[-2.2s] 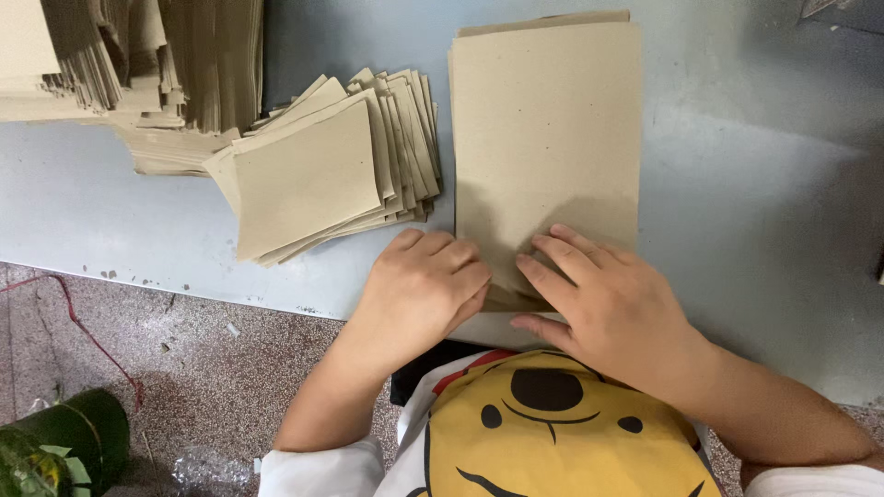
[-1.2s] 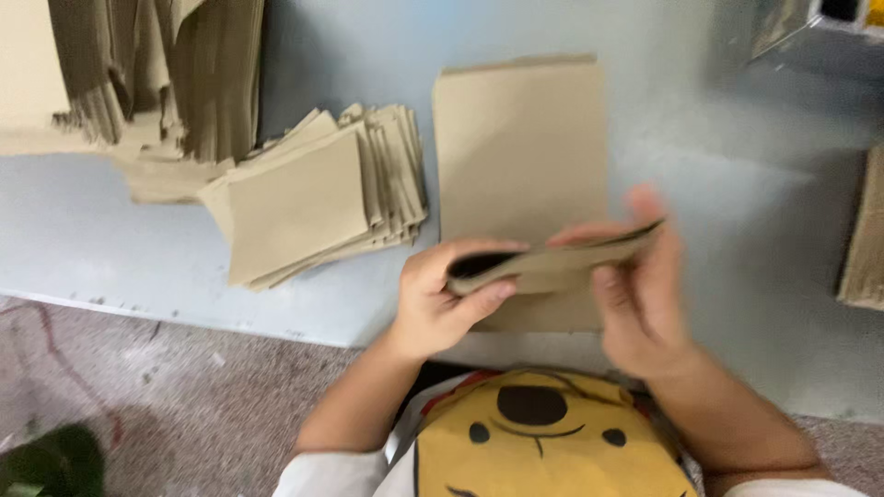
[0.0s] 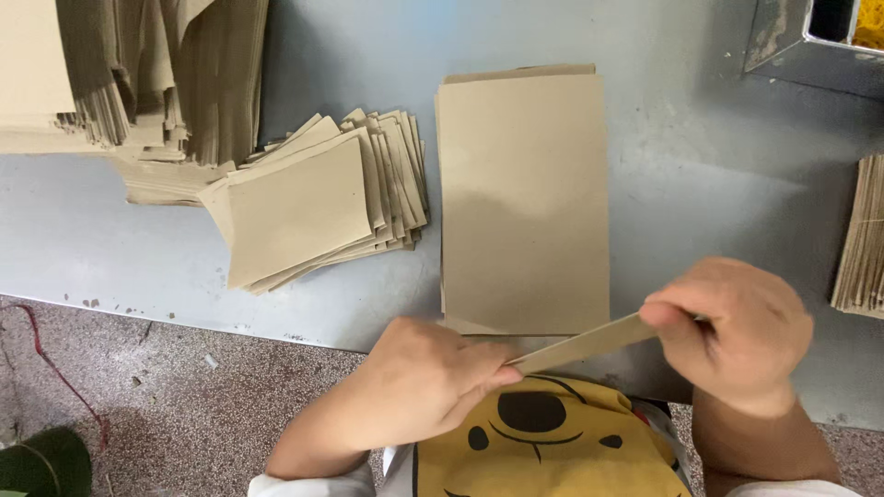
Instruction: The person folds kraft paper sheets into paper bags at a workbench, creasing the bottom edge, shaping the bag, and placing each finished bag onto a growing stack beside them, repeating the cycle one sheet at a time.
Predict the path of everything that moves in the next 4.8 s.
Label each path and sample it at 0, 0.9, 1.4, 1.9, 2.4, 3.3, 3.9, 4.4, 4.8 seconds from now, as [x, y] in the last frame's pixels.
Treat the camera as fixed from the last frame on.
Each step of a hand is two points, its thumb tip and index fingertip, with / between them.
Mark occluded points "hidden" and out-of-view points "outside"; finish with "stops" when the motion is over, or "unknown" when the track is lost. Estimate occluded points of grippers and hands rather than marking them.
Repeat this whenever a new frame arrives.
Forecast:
kraft paper sheet: [580, 345] [309, 187] [293, 180] [287, 175] stops
pile of folded kraft paper bags: [320, 197] [320, 197] [323, 169] [320, 157] stops
left hand: [513, 379]/[502, 360] [356, 295]/[311, 231] [373, 217]/[349, 157] [484, 317]/[482, 292] [494, 335]/[486, 309] [492, 335]/[487, 327] [501, 318]/[484, 279] [472, 240]/[457, 231] [463, 224]/[425, 177]
right hand: [638, 295]/[669, 298] [546, 344]/[537, 311] [544, 344]/[535, 309] [541, 338]/[536, 296] [545, 333]/[536, 294] [556, 326]/[544, 295] [565, 312]/[548, 287] [549, 197]/[553, 159] [535, 180]/[536, 131]

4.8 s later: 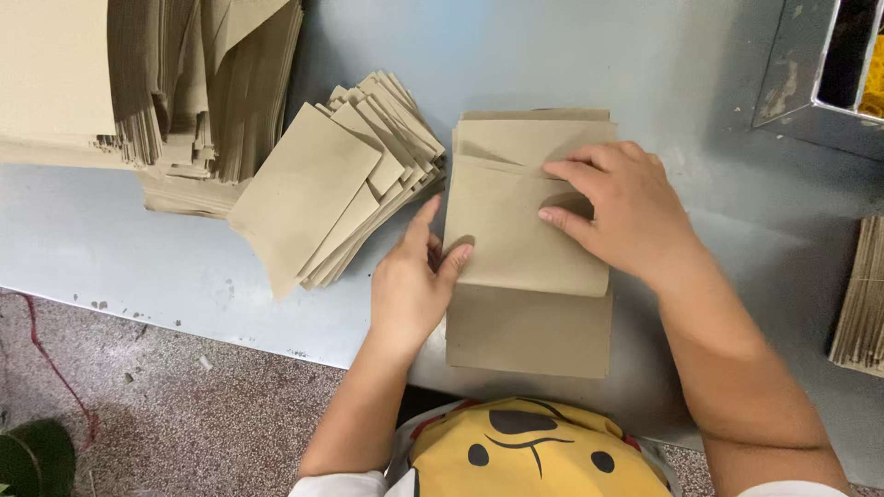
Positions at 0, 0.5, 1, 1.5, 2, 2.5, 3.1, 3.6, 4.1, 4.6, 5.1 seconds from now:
kraft paper sheet: [530, 221] [527, 261] [533, 340] [609, 334] [301, 213] [316, 193] stops
kraft paper sheet: [529, 324] [529, 324] [529, 324] [529, 324] [529, 324] [529, 324] [529, 324] [529, 324] [537, 231] [557, 339] [536, 324]
left hand: [471, 250]/[437, 202] [483, 256]/[476, 219] [509, 314]/[508, 293] [462, 381]/[466, 386] [259, 296]/[257, 278] [484, 364]/[479, 342] [487, 359]/[486, 332] [474, 376]/[479, 330] [485, 345]/[491, 326] [515, 371]/[523, 324] [493, 319]/[494, 299]
right hand: [544, 213]/[548, 166] [602, 232]/[587, 215] [586, 290]/[598, 252] [715, 254]/[715, 266] [538, 361]/[543, 306] [540, 356]/[534, 329] [564, 353]/[539, 327] [546, 376]/[545, 335] [519, 381]/[529, 314] [592, 328]/[650, 246] [587, 333]/[585, 304]

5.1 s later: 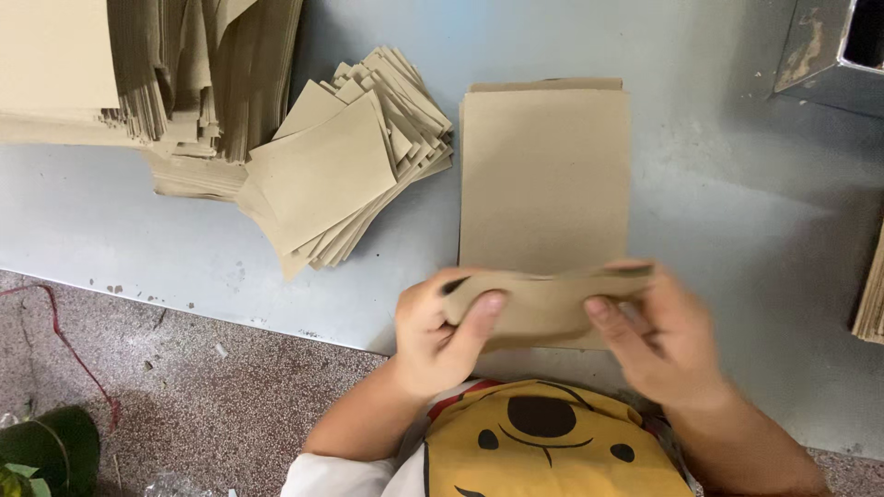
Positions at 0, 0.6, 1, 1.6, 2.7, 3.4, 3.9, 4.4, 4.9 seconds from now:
kraft paper sheet: [547, 301] [574, 354] [337, 152] [330, 179] [330, 179] [330, 179] [330, 179] hidden hidden
kraft paper sheet: [544, 214] [544, 214] [544, 214] [545, 210] [560, 287] [584, 355] [375, 226] [311, 184] [335, 164]
left hand: [504, 297]/[504, 277] [488, 371]/[480, 367] [264, 249]/[267, 186] [495, 330]/[484, 314] [530, 299]/[530, 287] [533, 383]/[512, 381] [258, 272]/[285, 231] [358, 250]/[340, 194] [327, 233]/[353, 210]
right hand: [599, 310]/[597, 281] [633, 292]/[641, 287] [548, 368]/[545, 316] [552, 343]/[549, 312] [617, 290]/[609, 267] [617, 316]/[635, 314] [571, 350]/[573, 295] [558, 358]/[555, 313] [561, 355]/[554, 312]

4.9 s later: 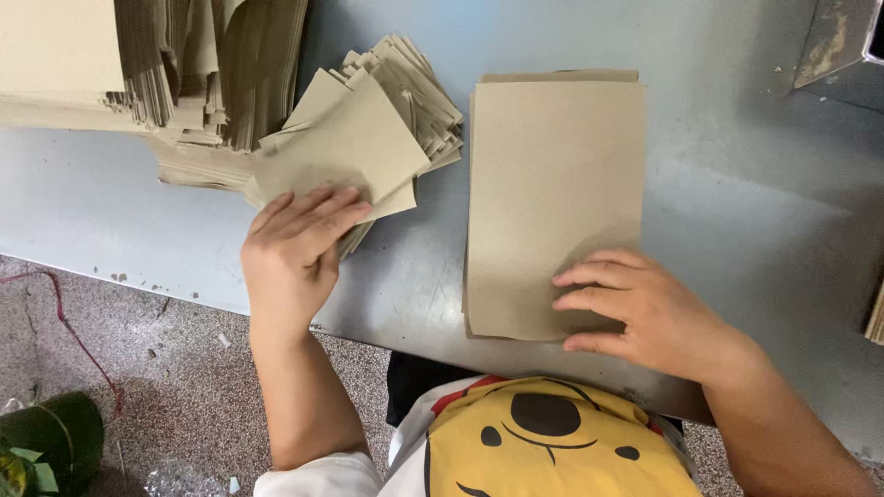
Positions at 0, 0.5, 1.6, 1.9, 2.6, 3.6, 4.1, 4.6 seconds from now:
kraft paper sheet: [557, 211] [557, 211] [569, 281] [550, 299] [553, 341] [335, 151] stops
left hand: [333, 224]/[359, 202] [400, 184]/[340, 140] [552, 304]/[515, 249] [508, 310]/[495, 275] [555, 338]/[535, 342] [409, 276]/[412, 227] [492, 344]/[494, 318] [501, 335]/[491, 314]
right hand: [567, 352]/[560, 309] [564, 348]/[555, 308] [627, 287]/[633, 224] [614, 298]/[603, 283] [584, 320]/[587, 290] [557, 358]/[554, 316] [558, 355]/[555, 311] [566, 332]/[568, 320]

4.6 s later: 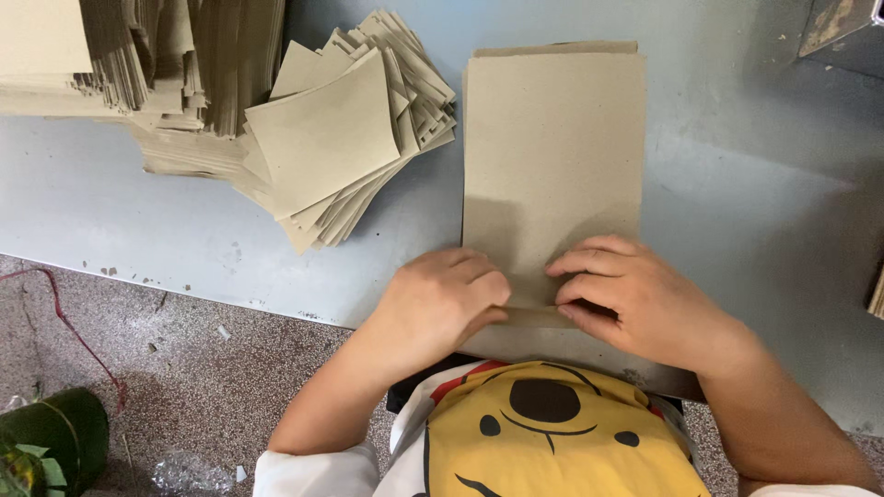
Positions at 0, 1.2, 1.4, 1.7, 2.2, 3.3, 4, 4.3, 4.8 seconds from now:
kraft paper sheet: [554, 185] [550, 184] [555, 286] [566, 271] [550, 306] [348, 142] stops
left hand: [500, 320]/[489, 299] [528, 298]/[414, 184] [537, 321]/[539, 253] [536, 288]/[510, 249] [526, 297]/[525, 283] [305, 238]/[306, 177] [489, 334]/[493, 291] [485, 337]/[494, 296] [468, 323]/[487, 301]
right hand: [566, 316]/[568, 303] [592, 290]/[582, 272] [598, 293]/[598, 275] [617, 271]/[619, 218] [608, 291]/[640, 240] [537, 342]/[539, 304] [538, 337]/[543, 300] [539, 338]/[535, 301] [543, 328]/[536, 295]

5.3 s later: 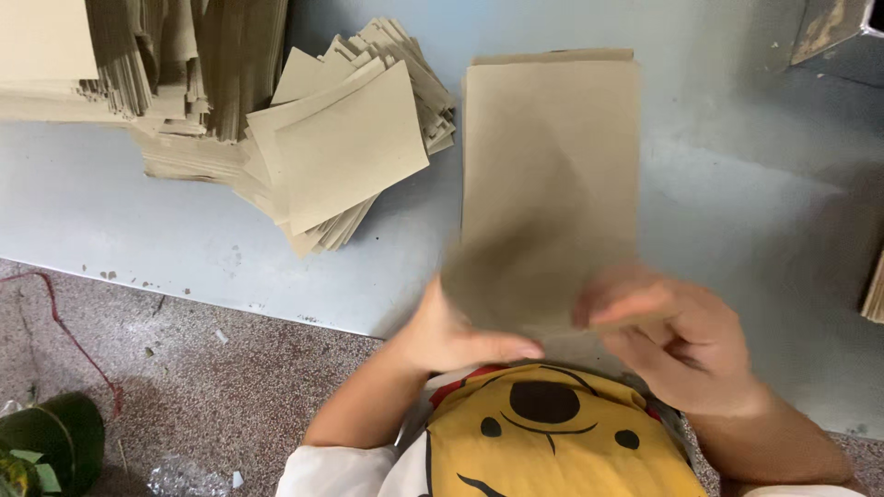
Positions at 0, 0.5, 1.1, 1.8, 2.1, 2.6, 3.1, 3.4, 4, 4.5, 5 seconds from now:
kraft paper sheet: [532, 269] [557, 283] [550, 344] [358, 123] [321, 145] [320, 147] [320, 147] [320, 147] [320, 147] [320, 147] hidden
kraft paper sheet: [551, 179] [551, 179] [551, 179] [551, 179] [551, 179] [551, 179] [538, 272] [602, 294] [570, 325] [600, 309] [331, 151]
left hand: [530, 331]/[521, 251] [536, 293]/[519, 267] [551, 348]/[536, 341] [254, 223]/[254, 200] [348, 246]/[317, 204] [501, 338]/[499, 305] [523, 342]/[442, 178] [541, 320]/[539, 290] [541, 332]/[535, 317] [462, 347]/[473, 341] [328, 241]/[315, 193]
right hand: [599, 327]/[591, 314] [627, 284]/[603, 273] [552, 323]/[566, 315] [567, 314]/[572, 274] [551, 346]/[548, 308] [553, 340]/[551, 296] [656, 304]/[652, 289] [650, 291]/[661, 232] [601, 325]/[628, 268] [664, 283]/[693, 255] [554, 344]/[552, 302]

